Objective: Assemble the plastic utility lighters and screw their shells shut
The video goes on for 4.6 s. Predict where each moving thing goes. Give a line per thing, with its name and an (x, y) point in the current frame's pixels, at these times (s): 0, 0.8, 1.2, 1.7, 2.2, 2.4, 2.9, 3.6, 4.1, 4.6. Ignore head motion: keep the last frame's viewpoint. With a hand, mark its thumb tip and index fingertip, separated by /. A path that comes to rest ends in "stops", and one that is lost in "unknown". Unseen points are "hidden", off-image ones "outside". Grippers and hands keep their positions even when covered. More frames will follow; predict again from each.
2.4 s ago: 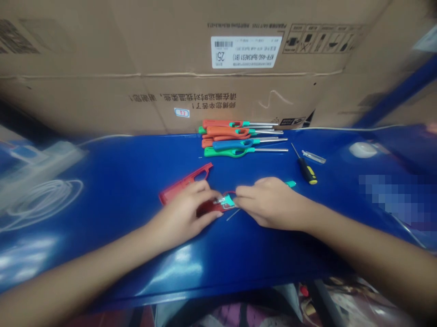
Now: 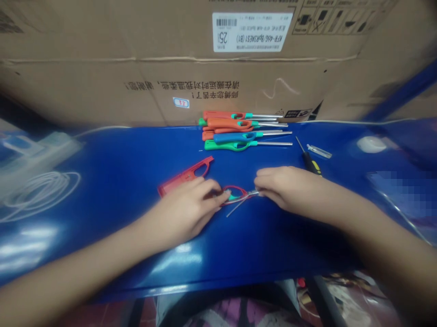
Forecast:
left hand: (219, 207)/(233, 195) (219, 206)/(233, 195) (220, 206)/(234, 195) (220, 206)/(235, 196) (221, 207)/(226, 205) (221, 207)/(226, 205) (221, 207)/(227, 204) (221, 207)/(226, 205) (221, 208)/(226, 204) (220, 207)/(230, 203)
right hand: (261, 190)/(267, 198) (256, 191)/(267, 199) (257, 194)/(267, 200) (249, 196)/(257, 194) (238, 200)/(239, 202) (239, 205)/(241, 202) (240, 199)/(240, 205) (241, 203)/(245, 206) (241, 199)/(243, 203) (246, 199)/(245, 203)

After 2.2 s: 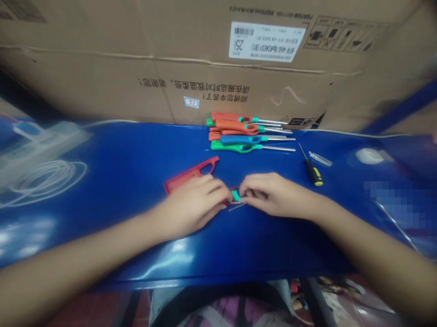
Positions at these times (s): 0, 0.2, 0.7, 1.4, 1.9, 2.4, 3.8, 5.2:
clear lighter gas tank: (320, 159) (320, 159) (320, 159) (320, 159) (320, 159) (320, 159) hidden (220, 186)
left hand: (226, 205)/(230, 204) (226, 205)/(231, 204) (226, 205)/(232, 203) (226, 205)/(231, 204) (226, 206)/(230, 203) (225, 205)/(234, 202) (221, 210)/(227, 198) (225, 194)/(225, 192)
right hand: (243, 200)/(243, 201) (243, 204)/(245, 201) (244, 199)/(244, 205) (246, 203)/(249, 206) (246, 199)/(247, 202) (250, 199)/(249, 203) (304, 150)/(299, 141) (243, 202)/(237, 196)

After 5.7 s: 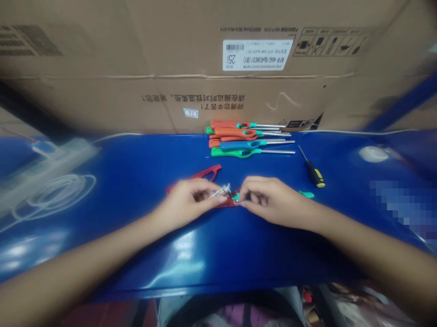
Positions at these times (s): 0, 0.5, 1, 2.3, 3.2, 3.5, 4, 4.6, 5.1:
clear lighter gas tank: (218, 193) (219, 199) (221, 200) (220, 200) (221, 202) (222, 200) (226, 199) stops
left hand: (226, 200)/(225, 196) (226, 205)/(231, 199) (227, 208)/(232, 201) (227, 208)/(234, 200) (231, 208)/(236, 204) (229, 206)/(232, 200) stops
right hand: (244, 203)/(244, 206) (237, 201)/(241, 201) (238, 200)/(240, 202) (237, 203)/(240, 205) (236, 203)/(239, 204) (236, 198)/(241, 198) stops

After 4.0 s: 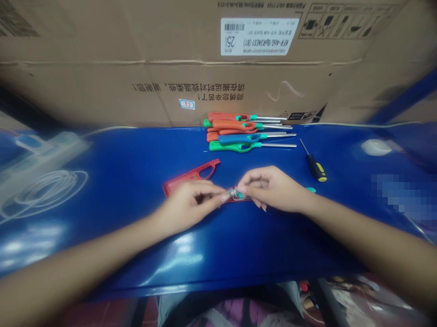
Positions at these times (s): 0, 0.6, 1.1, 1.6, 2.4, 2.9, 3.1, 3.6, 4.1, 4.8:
left hand: (228, 200)/(232, 198) (228, 199)/(232, 198) (228, 200)/(232, 198) (227, 200)/(231, 198) (226, 200)/(232, 198) (228, 198)/(231, 197) (228, 198)/(231, 197) (223, 200)/(224, 196) (218, 203)/(224, 199) (218, 202)/(223, 199)
right hand: (235, 194)/(240, 194) (236, 193)/(240, 196) (237, 194)/(240, 197) (235, 194)/(241, 196) (237, 192)/(241, 196) (236, 191)/(239, 194) (237, 189)/(238, 192) (243, 186)/(239, 186) (248, 199)/(232, 191) (247, 227)/(226, 199)

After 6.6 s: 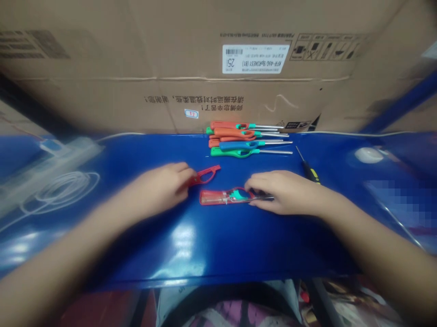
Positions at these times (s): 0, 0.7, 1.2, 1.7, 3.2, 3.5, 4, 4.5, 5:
red utility lighter body with metal nozzle: (236, 196) (238, 202) (239, 191) (238, 191) (232, 196) (232, 201) (232, 187) (233, 187) (230, 175)
red lighter shell half: hidden (222, 204) (227, 190) (225, 191) (222, 195) (224, 202) (220, 188) (226, 187) (219, 177)
right hand: (254, 203)/(252, 197) (242, 216)/(228, 190) (241, 197)/(237, 182) (239, 199)/(235, 186) (237, 203)/(235, 192) (237, 204)/(240, 200) (247, 185)/(251, 184) (247, 189)/(246, 185) (272, 173)/(268, 165)

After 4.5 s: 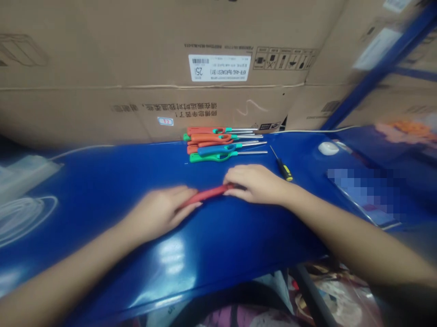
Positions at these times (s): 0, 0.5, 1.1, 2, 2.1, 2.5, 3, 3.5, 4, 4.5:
red utility lighter body with metal nozzle: (214, 193) (210, 180) (209, 181) (207, 191) (206, 191) (208, 198) (213, 198) (225, 195) (222, 196) (221, 200)
red lighter shell half: (204, 194) (197, 185) (196, 185) (192, 195) (192, 196) (194, 202) (203, 201) (212, 197) (209, 198) (208, 203)
black and yellow screwdriver: (283, 169) (283, 169) (283, 169) (283, 169) (283, 169) (283, 169) (283, 169) (284, 166) (285, 163) (255, 149)
left hand: (198, 207)/(197, 201) (191, 196)/(192, 190) (190, 198)/(190, 192) (196, 203)/(193, 212) (195, 202)/(196, 212) (195, 214)/(188, 218) (201, 211)/(198, 204) (201, 206)/(203, 196) (192, 209)/(199, 199) (190, 217)/(200, 204)
right hand: (227, 192)/(226, 189) (250, 174)/(245, 166) (250, 168)/(248, 170) (229, 188)/(225, 184) (230, 189)/(225, 185) (232, 189)/(226, 191) (230, 197)/(234, 197) (246, 177)/(253, 174) (286, 171)/(279, 162) (266, 147)/(258, 140)

